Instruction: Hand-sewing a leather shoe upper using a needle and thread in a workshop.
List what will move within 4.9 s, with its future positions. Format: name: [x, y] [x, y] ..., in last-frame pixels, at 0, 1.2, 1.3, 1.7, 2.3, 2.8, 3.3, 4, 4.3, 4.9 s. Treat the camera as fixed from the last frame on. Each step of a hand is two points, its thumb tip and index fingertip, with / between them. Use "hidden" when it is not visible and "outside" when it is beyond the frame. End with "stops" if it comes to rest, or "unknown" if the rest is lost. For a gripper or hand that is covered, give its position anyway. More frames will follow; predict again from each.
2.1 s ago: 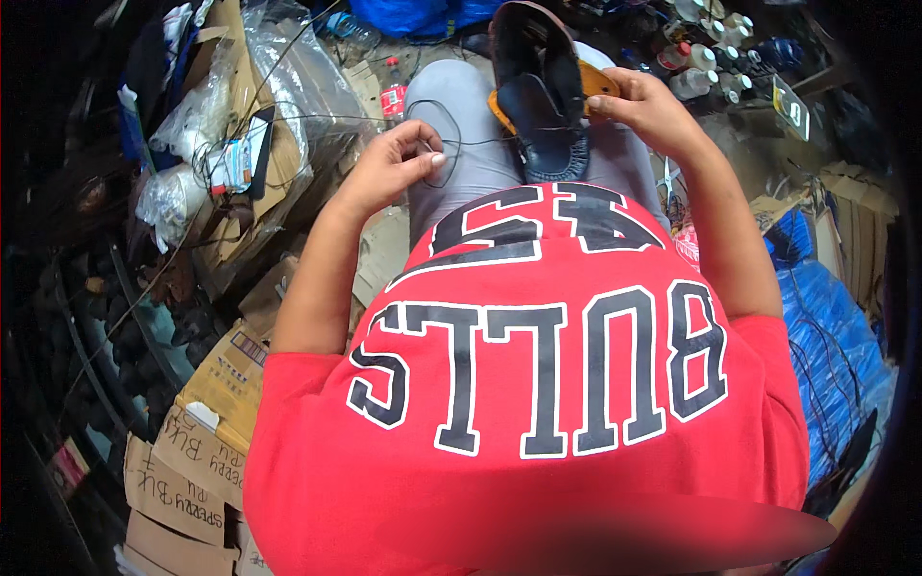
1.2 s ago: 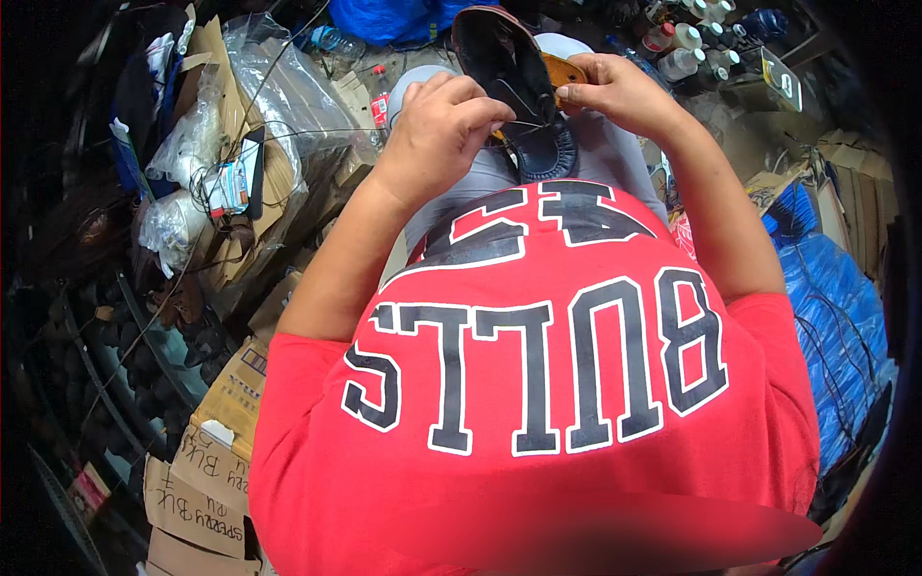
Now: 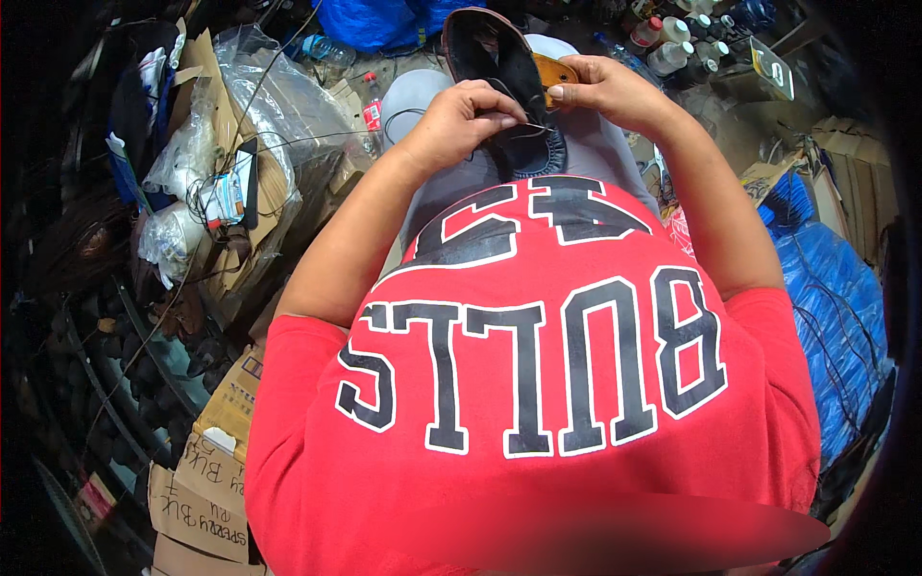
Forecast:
black and brown leather shoe upper: [510, 89] [505, 118] [508, 118] [507, 122] [497, 107] [504, 107] [503, 105] [495, 110] stops
needle with black thread: [530, 125] [682, 90] [704, 104] [733, 132] [732, 126] [716, 128] [719, 133] [706, 117] [749, 54] [493, 38]
left hand: [511, 124]/[519, 119] [522, 100]/[525, 93] [523, 102]/[527, 96] [530, 109]/[532, 105] [555, 129]/[548, 106] [519, 112]/[518, 105] [498, 101]/[498, 98] [469, 127]/[476, 98] [494, 102]/[502, 75] [457, 64]/[453, 35]
right hand: [549, 91]/[541, 80] [827, 70]/[816, 59] unknown

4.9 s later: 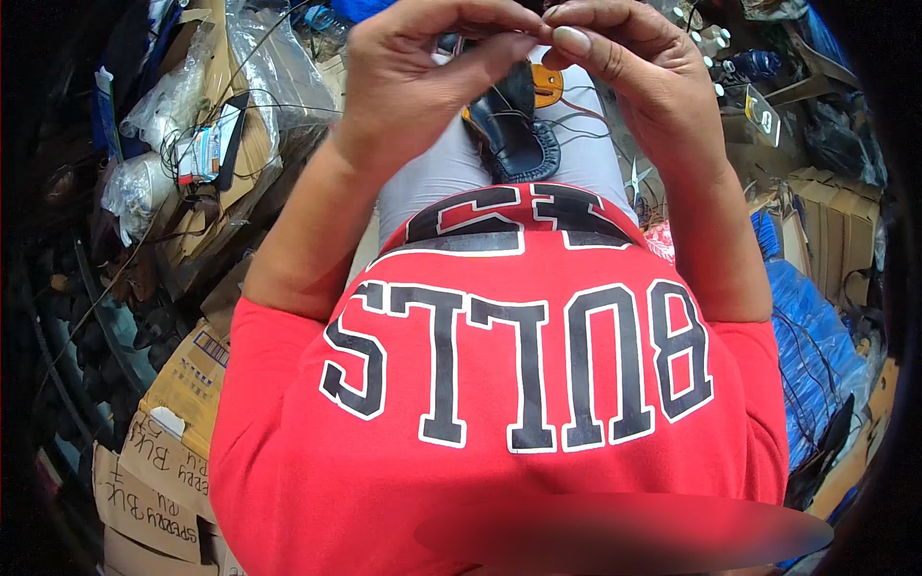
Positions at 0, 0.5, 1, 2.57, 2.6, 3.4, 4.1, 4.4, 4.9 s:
needle with black thread: [547, 35] [557, 65] [559, 127] [517, 119] [518, 119] [526, 125] stops
left hand: [504, 50]/[512, 22] [481, 50]/[492, 29] [337, 41]/[335, 38] [506, 119]/[523, 104] [506, 122]/[523, 106] [514, 122]/[518, 113] [512, 122]/[518, 114] [515, 122]/[519, 116] [512, 128]/[519, 124]
right hand: [568, 41]/[556, 22] [622, 56]/[605, 44] [563, 144]/[568, 139] [552, 158]/[541, 117] [552, 158]/[542, 117] [551, 157]/[540, 117] [551, 156]/[541, 117] [551, 157]/[541, 116] [555, 156]/[557, 118]

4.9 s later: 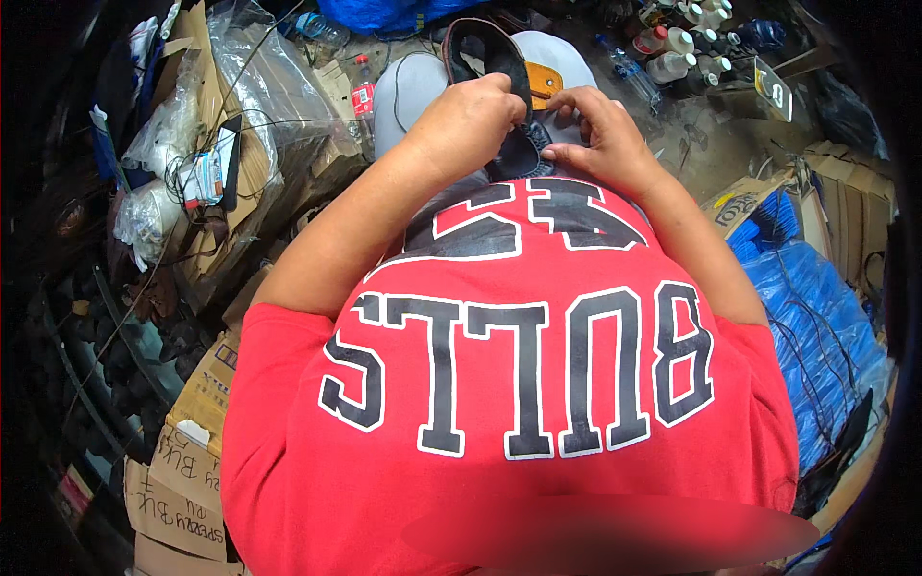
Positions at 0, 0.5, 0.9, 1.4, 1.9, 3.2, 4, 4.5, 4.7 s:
black and brown leather shoe upper: [513, 95] [509, 93] [499, 101] [499, 99] [501, 98] [510, 115] stops
needle with black thread: [526, 122] [522, 122] [512, 124] [511, 123] [513, 125] [542, 120] [545, 121] [548, 110] [574, 117]
left hand: [505, 123]/[513, 119] [500, 122]/[505, 121] [491, 129]/[502, 120] [495, 128]/[504, 120] [488, 131]/[502, 123] [525, 94]/[516, 82] [534, 92]/[518, 93] [545, 95]/[518, 96] [545, 102]/[514, 97]
right hand: [553, 149]/[551, 109] [545, 150]/[528, 117] [544, 150]/[526, 115] [546, 151]/[526, 113] [547, 150]/[529, 114] [549, 122]/[551, 115] [552, 134]/[555, 120] [565, 125]/[557, 114] [605, 136]/[602, 134]

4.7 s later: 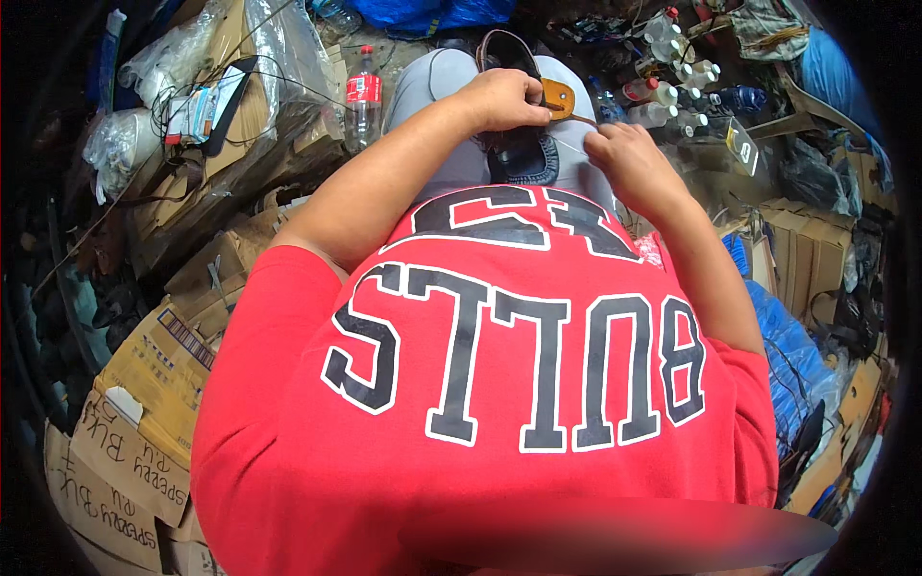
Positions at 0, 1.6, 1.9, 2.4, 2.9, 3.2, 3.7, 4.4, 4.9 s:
needle with black thread: [576, 137] [593, 160] [588, 147] [553, 136] [551, 135] [547, 135] [540, 138] [545, 133] [555, 115]
left hand: [550, 119]/[521, 109] [534, 123]/[540, 122] [527, 126]/[538, 120] [524, 131]/[538, 123] [509, 132]/[517, 124] [503, 140]/[513, 133] [517, 119]/[514, 112] [516, 130]/[532, 105] [538, 121]/[554, 97]

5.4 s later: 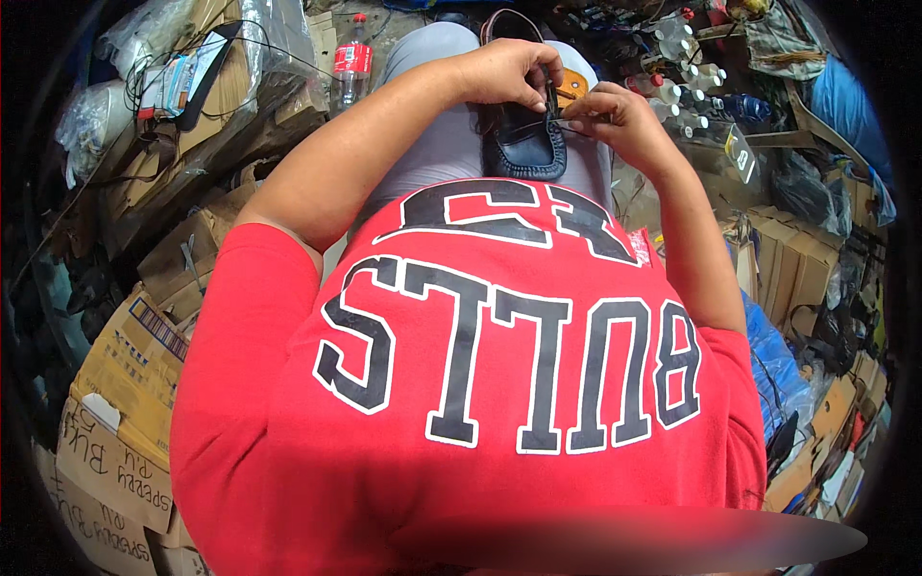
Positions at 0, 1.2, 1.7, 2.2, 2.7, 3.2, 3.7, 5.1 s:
black and brown leather shoe upper: [524, 112] [532, 109] [524, 103] [520, 95] [507, 89] [509, 95] [507, 93] [541, 74]
needle with black thread: [560, 117] [561, 130] [548, 129] [535, 127] [515, 122] [489, 118] [456, 113] [365, 122]
left hand: [538, 106]/[554, 85] [538, 142]/[540, 115] [529, 143]/[527, 131] [509, 139]/[504, 134] [516, 133]/[505, 124] [491, 133]/[499, 122] [427, 115]/[419, 112] [78, 211]/[101, 234]
right hand: [573, 126]/[570, 115] [572, 136]/[568, 125] [552, 118]/[556, 104] [546, 109]/[546, 94] [526, 115]/[530, 100] [520, 105]/[523, 98] [526, 97]/[533, 101] [569, 80]/[582, 74]

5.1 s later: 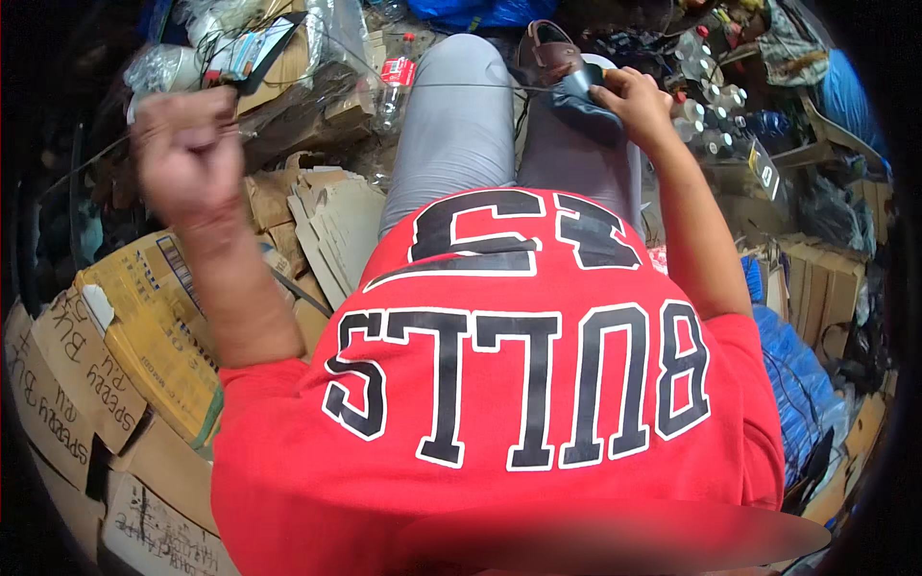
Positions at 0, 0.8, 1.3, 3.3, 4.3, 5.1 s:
black and brown leather shoe upper: [566, 82] [548, 98] [547, 99] [540, 106] stops
needle with black thread: [403, 86] [456, 148] [501, 160] [503, 119] [590, 143] [510, 84]
left hand: [148, 107]/[160, 135] [314, 80]/[309, 79] [546, 122]/[538, 113] [461, 114]/[439, 124] [511, 118]/[521, 129] [449, 37]/[457, 27]
right hand: [591, 85]/[604, 82] [581, 102]/[583, 107] [561, 105]/[571, 108] [597, 124]/[592, 143] [679, 108]/[656, 98] [622, 152]/[616, 164]

